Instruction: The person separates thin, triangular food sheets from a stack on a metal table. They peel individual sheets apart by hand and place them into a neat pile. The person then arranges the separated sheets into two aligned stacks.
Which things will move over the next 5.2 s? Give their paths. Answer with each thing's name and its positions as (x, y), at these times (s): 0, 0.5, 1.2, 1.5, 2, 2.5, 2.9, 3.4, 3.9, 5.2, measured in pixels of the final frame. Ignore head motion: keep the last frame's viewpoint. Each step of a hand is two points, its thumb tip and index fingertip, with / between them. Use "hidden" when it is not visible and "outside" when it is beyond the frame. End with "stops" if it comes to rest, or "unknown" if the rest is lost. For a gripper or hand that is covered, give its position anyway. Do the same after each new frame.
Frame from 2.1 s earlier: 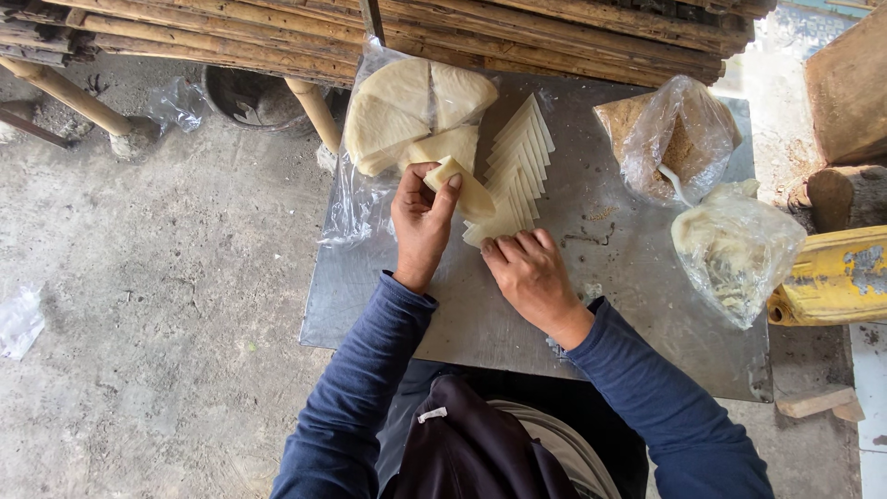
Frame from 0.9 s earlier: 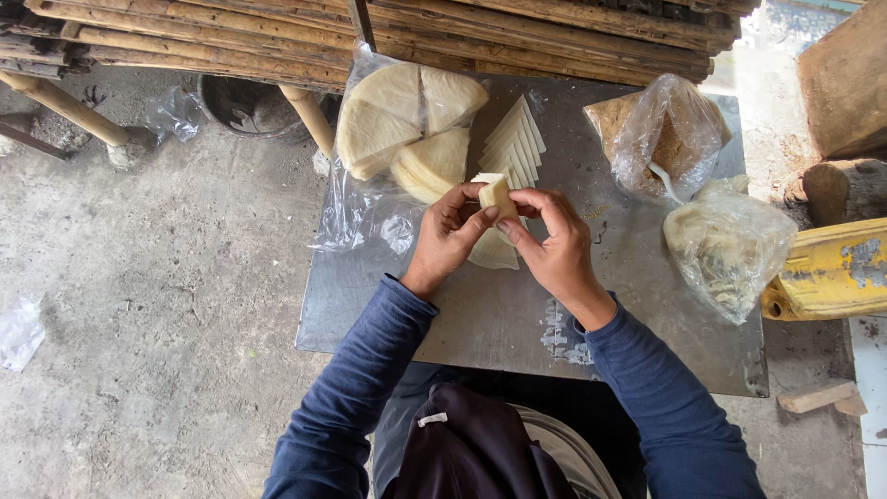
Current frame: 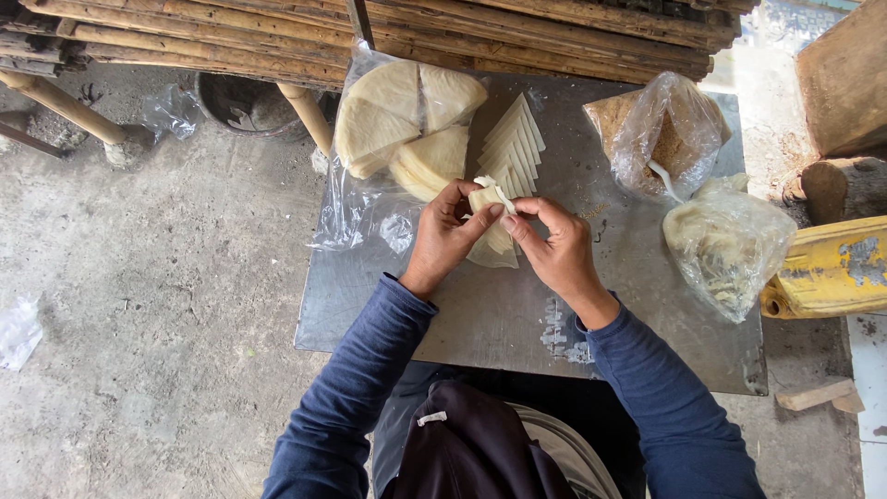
small bundle of triangular pastry sheets: (489, 209) (466, 201) (458, 195) (458, 196) (465, 198) (488, 222) (486, 221) (489, 219) (491, 224) (448, 193)
thin triangular pastry sheet: (500, 197) (564, 179) (482, 238) (481, 241) (481, 265) (481, 265) (481, 265) (481, 265) (481, 265) hidden
thin triangular pastry sheet: hidden hidden hidden hidden hidden hidden (503, 217) (504, 224) (517, 218) (470, 256)
left hand: (498, 209)/(489, 198) (460, 186)/(451, 179) (447, 184)/(438, 174) (449, 186)/(438, 174) (456, 188)/(447, 178) (494, 211)/(490, 200) (495, 211)/(489, 199) (501, 212)/(493, 201) (500, 211)/(491, 204) (442, 176)/(433, 170)
right hand: (508, 218)/(513, 208) (580, 172)/(574, 170) (480, 267)/(475, 249) (475, 271)/(468, 253) (497, 232)/(500, 228) (503, 226)/(508, 204) (513, 225)/(511, 206) (514, 221)/(510, 203) (519, 216)/(516, 203) (472, 283)/(470, 276)

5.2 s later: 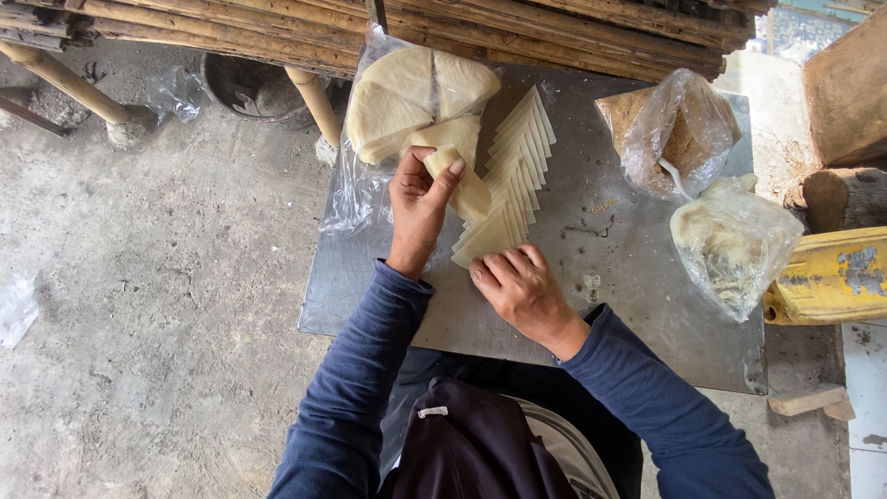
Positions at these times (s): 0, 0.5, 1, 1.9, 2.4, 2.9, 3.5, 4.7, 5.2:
small bundle of triangular pastry sheets: (462, 182) (467, 185) (507, 210) (464, 182) (467, 184) (469, 186) (471, 187) (515, 213) (510, 222)
thin triangular pastry sheet: hidden hidden hidden (548, 203) (480, 250) (479, 253) (479, 254) (485, 271) (485, 271)
left hand: (456, 165)/(447, 158) (466, 169)/(455, 160) (515, 210)/(509, 197) (457, 163)/(450, 159) (462, 167)/(453, 164) (466, 169)/(457, 166) (468, 171)/(458, 166) (516, 218)/(515, 202) (514, 215)/(512, 204)
right hand: (481, 273)/(480, 266) (477, 283)/(479, 261) (509, 235)/(528, 206) (543, 218)/(543, 216) (487, 274)/(483, 262) (482, 281)/(479, 271) (482, 283)/(477, 272) (517, 230)/(535, 207) (533, 218)/(533, 205)

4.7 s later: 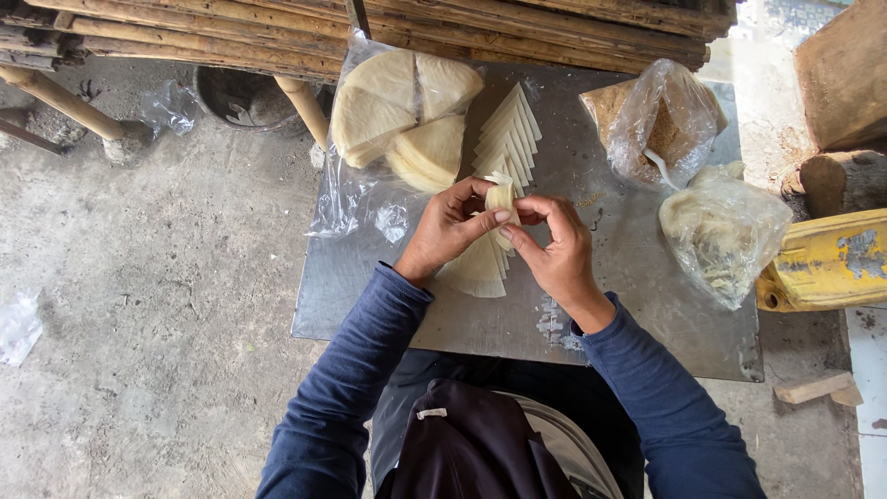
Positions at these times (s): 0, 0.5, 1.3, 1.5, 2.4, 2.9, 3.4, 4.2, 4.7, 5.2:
thin triangular pastry sheet: hidden (522, 208) (567, 115) (569, 116) (560, 139) (560, 139) (560, 139) hidden hidden hidden
thin triangular pastry sheet: hidden hidden hidden hidden hidden (517, 194) (588, 134) (565, 131) (563, 133) (565, 144)
left hand: (503, 215)/(502, 198) (501, 212)/(498, 201) (487, 190)/(480, 181) (490, 194)/(483, 185) (499, 199)/(497, 186) (503, 207)/(499, 193) (496, 195)/(486, 190) (496, 195)/(488, 188) (498, 196)/(489, 190) (503, 200)/(503, 193)
right hand: (504, 226)/(521, 203) (520, 214)/(520, 202) (570, 132)/(565, 127) (564, 137)/(562, 131) (511, 228)/(519, 195) (521, 211)/(518, 202) (603, 128)/(601, 128) (565, 161)/(558, 150) (565, 164)/(556, 152) (563, 176)/(561, 164)

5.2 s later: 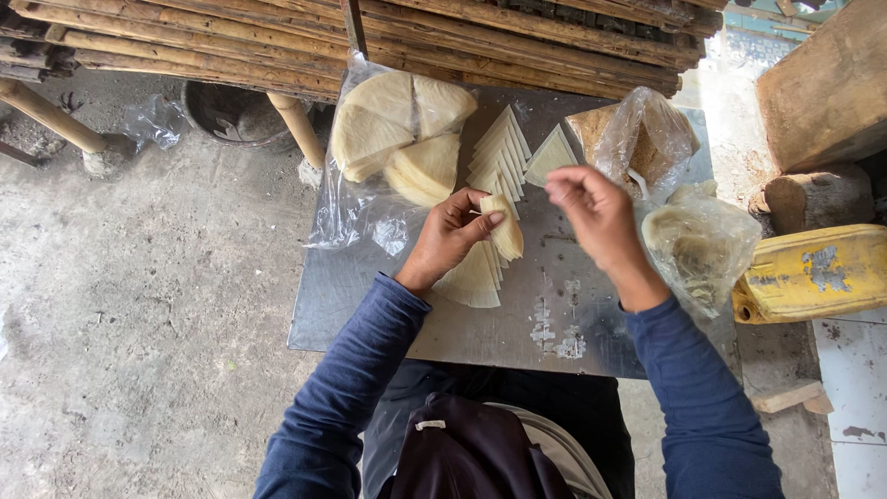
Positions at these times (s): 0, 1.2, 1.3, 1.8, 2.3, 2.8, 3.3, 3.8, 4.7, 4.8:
thin triangular pastry sheet: hidden hidden hidden (517, 236) (513, 228) (564, 172) (555, 155) (557, 157) (557, 172) (557, 172)
right hand: (554, 192)/(552, 181) (508, 233)/(508, 212) (505, 238)/(507, 211) (519, 227)/(518, 221) (517, 227)/(516, 219) (581, 163)/(583, 156) (559, 174)/(553, 168) (553, 184)/(546, 175) (501, 237)/(506, 213) (510, 224)/(507, 216)

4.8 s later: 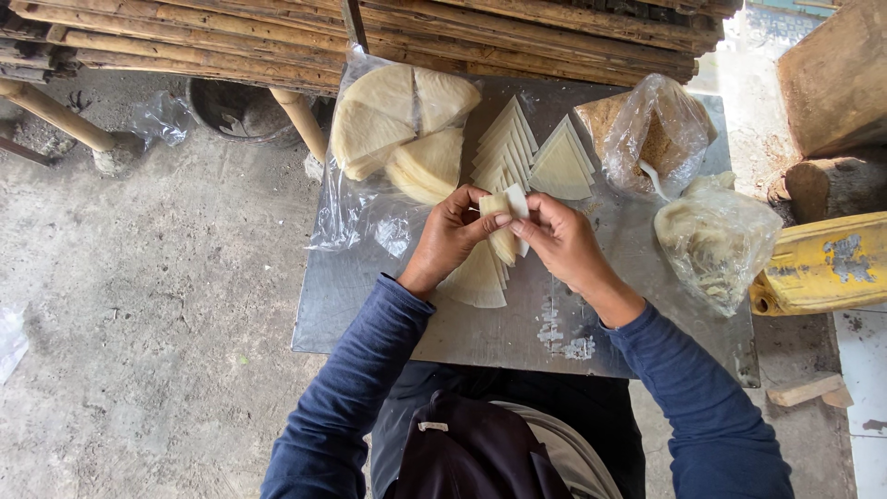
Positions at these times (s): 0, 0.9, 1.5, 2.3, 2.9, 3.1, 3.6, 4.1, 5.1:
thin triangular pastry sheet: (518, 208) (559, 162) (558, 165) (557, 177) (557, 177) hidden hidden hidden hidden
thin triangular pastry sheet: hidden hidden hidden hidden (591, 139) (554, 176) stops
right hand: (513, 223)/(510, 215) (565, 183)/(559, 175) (553, 197)/(550, 187) (507, 227)/(511, 208) (607, 143)/(606, 139) (565, 172)/(566, 166) (555, 205)/(550, 196) (536, 210)/(543, 191) (512, 225)/(513, 207)

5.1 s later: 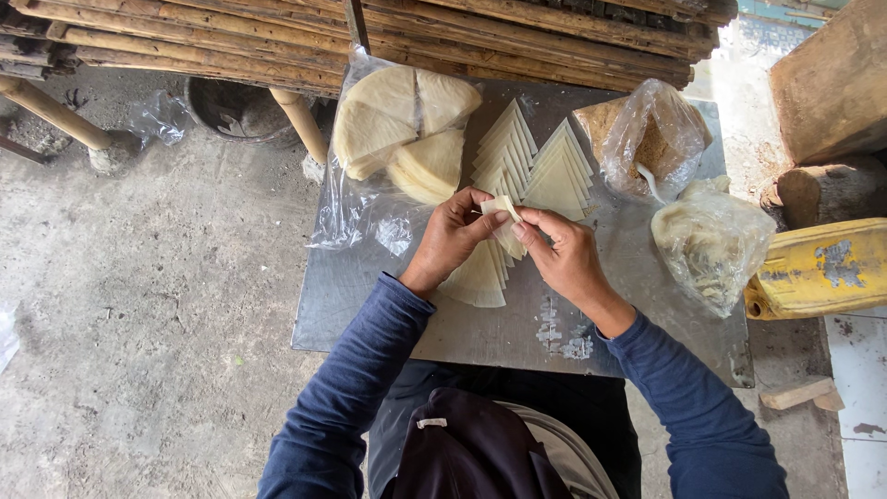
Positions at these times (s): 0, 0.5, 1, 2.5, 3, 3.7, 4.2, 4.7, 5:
thin triangular pastry sheet: (510, 209) (509, 214) (524, 213) (557, 187) (557, 187) hidden hidden hidden hidden
thin triangular pastry sheet: hidden hidden hidden hidden (524, 213) (551, 198) (553, 202) (558, 195) (558, 195)
right hand: (515, 226)/(515, 208) (518, 224)/(516, 220) (529, 215)/(525, 212) (528, 228)/(536, 205) (528, 222)/(525, 214) (567, 217)/(562, 205) (551, 231)/(545, 219) (525, 226)/(531, 207) (503, 241)/(515, 215)

